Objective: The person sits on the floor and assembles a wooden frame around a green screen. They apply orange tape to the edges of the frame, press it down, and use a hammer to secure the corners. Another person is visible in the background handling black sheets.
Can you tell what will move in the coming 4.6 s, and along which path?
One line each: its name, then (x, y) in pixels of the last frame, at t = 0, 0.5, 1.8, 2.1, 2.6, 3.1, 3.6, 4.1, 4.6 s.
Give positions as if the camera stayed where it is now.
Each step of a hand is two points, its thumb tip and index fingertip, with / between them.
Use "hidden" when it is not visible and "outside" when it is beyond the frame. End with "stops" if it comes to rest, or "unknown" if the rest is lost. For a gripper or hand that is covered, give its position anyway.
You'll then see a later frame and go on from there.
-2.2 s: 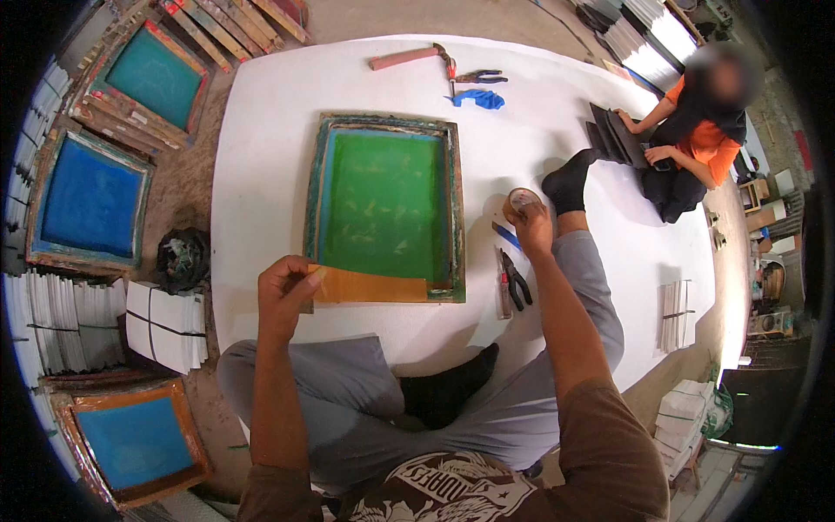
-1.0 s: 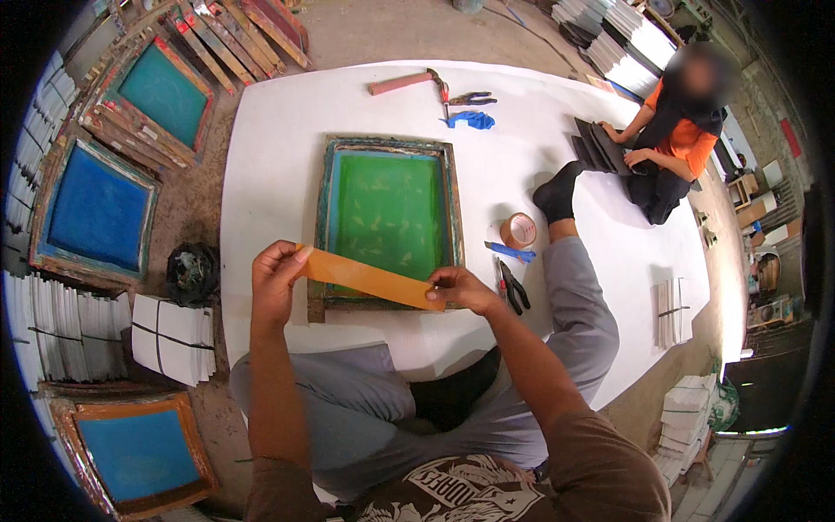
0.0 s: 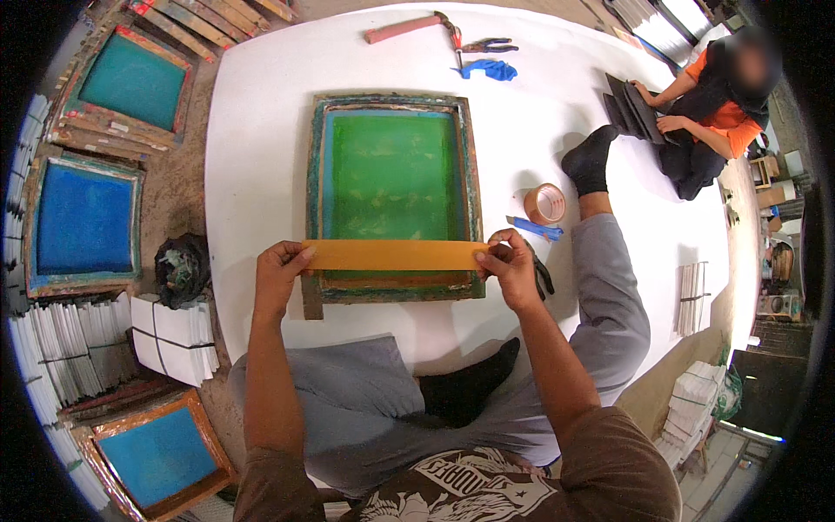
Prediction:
strip of orange tape: (394, 254) (396, 250) (395, 265) (396, 268) (390, 269) (397, 278) (394, 282) (395, 291) (392, 292)
left hand: (310, 249)/(310, 251) (311, 245)/(310, 249) (318, 264)/(311, 265) (316, 267)/(308, 268) (306, 270)/(299, 259) (318, 282)/(317, 276) (317, 284)/(316, 281) (319, 293)/(314, 295) (317, 293)/(307, 291)
right hand: (479, 254)/(491, 244) (481, 252)/(491, 248) (474, 269)/(474, 262) (476, 271)/(477, 263) (471, 274)/(472, 265) (478, 282)/(477, 275) (471, 287)/(470, 280) (469, 291)/(467, 288) (469, 287)/(468, 291)

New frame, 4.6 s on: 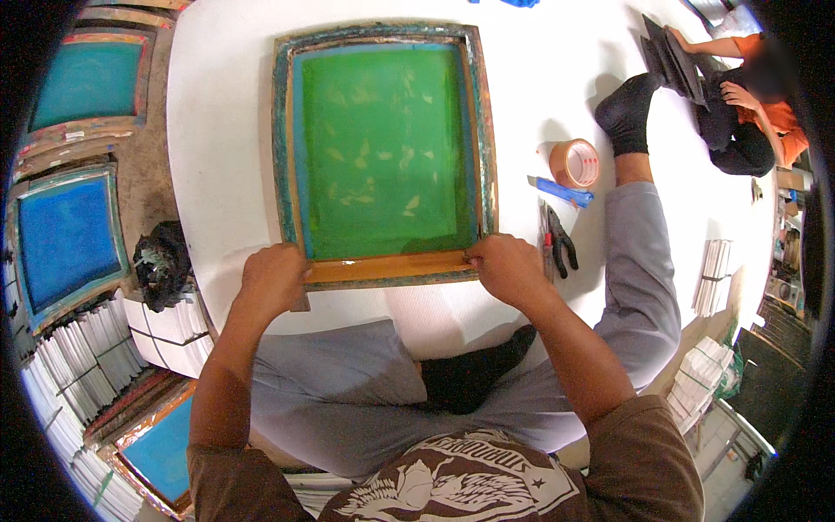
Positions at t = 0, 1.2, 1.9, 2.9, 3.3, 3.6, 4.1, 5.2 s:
strip of orange tape: (389, 268) (394, 266) (393, 265) (382, 229) (386, 225) (403, 223) (388, 233) (380, 240)
left hand: (304, 273)/(293, 271) (302, 265)/(299, 256) (323, 284)/(328, 257) (322, 248)/(313, 224) (342, 265)/(345, 220) (392, 259)/(409, 210) (405, 243)/(432, 224) (390, 249)/(392, 211)
right hand: (480, 260)/(478, 262) (481, 255)/(482, 249) (468, 273)/(461, 240) (462, 228)/(451, 187) (468, 240)/(451, 190) (475, 239)/(456, 194) (476, 233)/(460, 222) (443, 163)/(473, 125)

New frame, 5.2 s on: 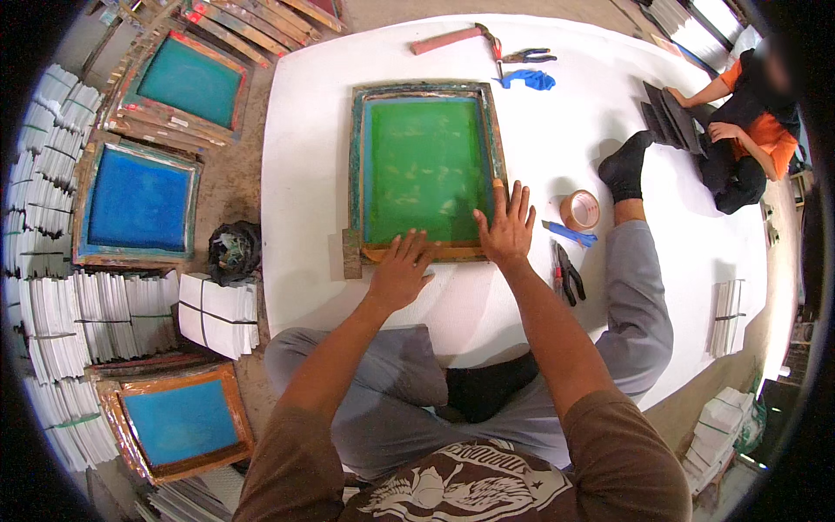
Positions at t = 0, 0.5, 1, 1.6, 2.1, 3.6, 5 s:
left hand: (432, 276)/(437, 245) (370, 270)/(369, 252) (369, 276)/(360, 265) (370, 263)/(359, 251) (374, 266)/(363, 259) (367, 233)/(339, 231) (390, 284)/(362, 247)
right hand: (479, 211)/(503, 183) (479, 210)/(500, 182) (479, 212)/(500, 183) (480, 212)/(503, 184) (481, 213)/(503, 184) (502, 225)/(531, 212) (503, 242)/(534, 213)

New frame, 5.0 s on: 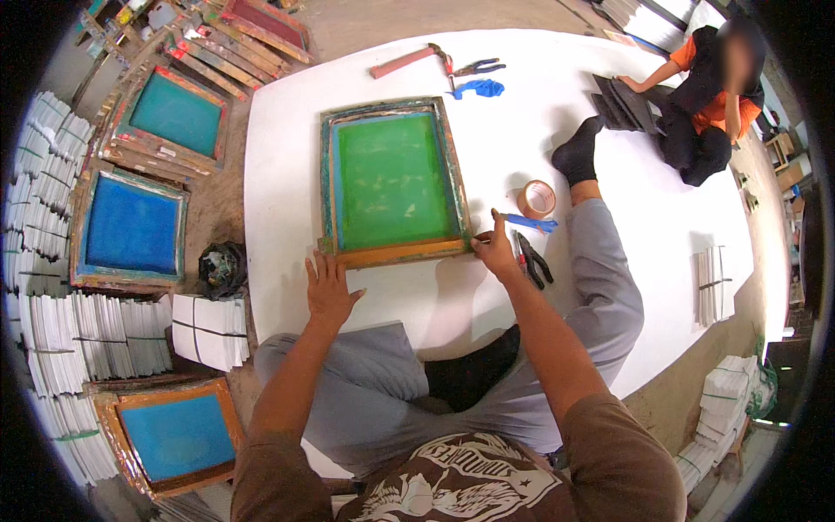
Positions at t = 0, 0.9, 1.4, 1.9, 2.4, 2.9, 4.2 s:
left hand: (366, 289)/(338, 257) (395, 275)/(376, 259) (392, 279)/(367, 263) (349, 293)/(346, 273) (347, 293)/(343, 274) (352, 290)/(336, 272) (338, 251)/(327, 265)
right hand: (469, 241)/(496, 211) (440, 270)/(429, 230) (443, 268)/(436, 228) (478, 253)/(479, 222) (472, 274)/(464, 232) (468, 283)/(459, 245) (436, 266)/(424, 236)

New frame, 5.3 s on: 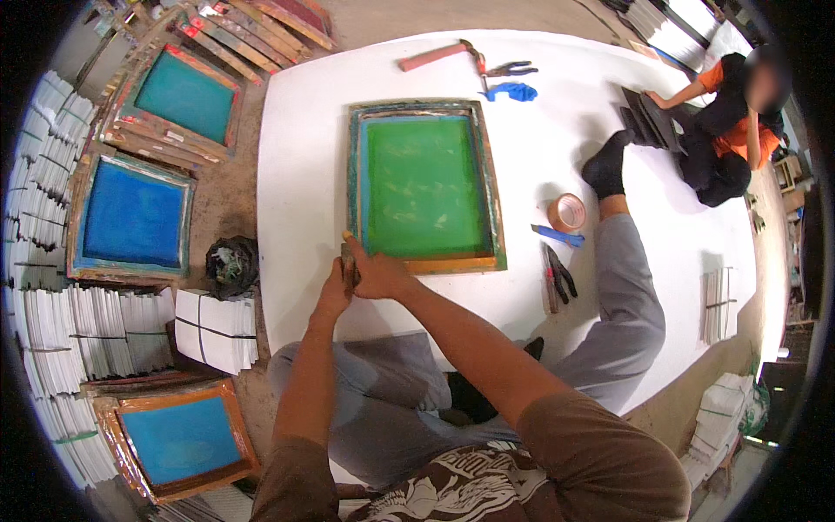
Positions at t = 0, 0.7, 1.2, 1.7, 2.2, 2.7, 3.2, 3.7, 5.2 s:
wooden frame with green screen: (423, 187) (413, 188) (400, 213) (415, 206) stops
strip of orange tape: (428, 265) (404, 266) (329, 265) (331, 232) stops
left hand: (349, 261)/(348, 262) (317, 249)/(314, 248) (326, 255)/(317, 258) (332, 227)/(315, 220) (337, 193)/(312, 178) (333, 194)/(312, 181) (340, 195)/(315, 175) (364, 295)/(346, 278) (358, 240)/(335, 231)
right hand: (355, 285)/(352, 231) (471, 226)/(504, 188) (457, 261)/(458, 220) (453, 273)/(470, 231) (456, 283)/(470, 236) (455, 283)/(471, 236) (452, 281)/(468, 235) (447, 278)/(463, 232) (446, 288)/(459, 245)

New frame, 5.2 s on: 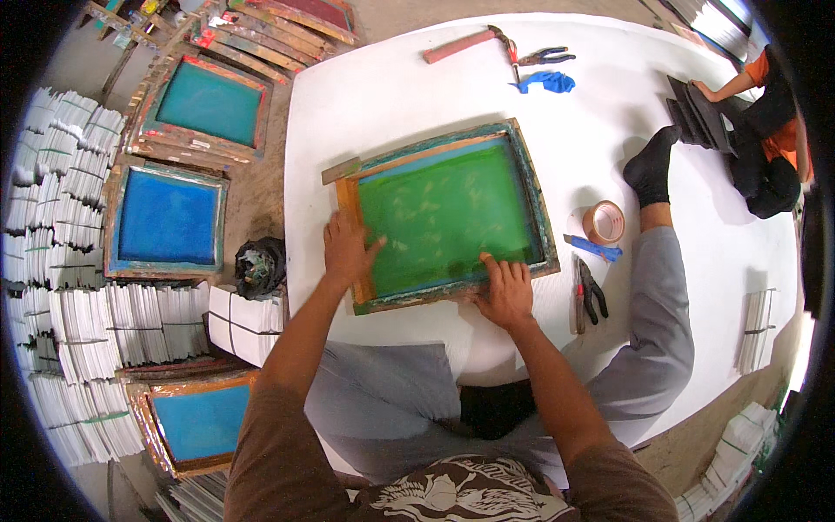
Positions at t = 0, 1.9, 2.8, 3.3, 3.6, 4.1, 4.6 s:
roll of orange tape: (603, 223) (603, 223) (512, 270) (485, 275) (426, 309) (377, 311) (407, 303)
left hand: (385, 243)/(364, 232) (452, 298)/(438, 279) (512, 288)/(500, 236) (507, 313)/(442, 252) (453, 321)/(403, 292) (412, 318)/(353, 306) (441, 314)/(384, 282)
right hand: (473, 296)/(487, 253) (554, 242)/(569, 225) (534, 303)/(541, 281) (533, 298)/(552, 256) (458, 272)/(448, 229) (382, 290)/(357, 259) (433, 310)/(410, 277)

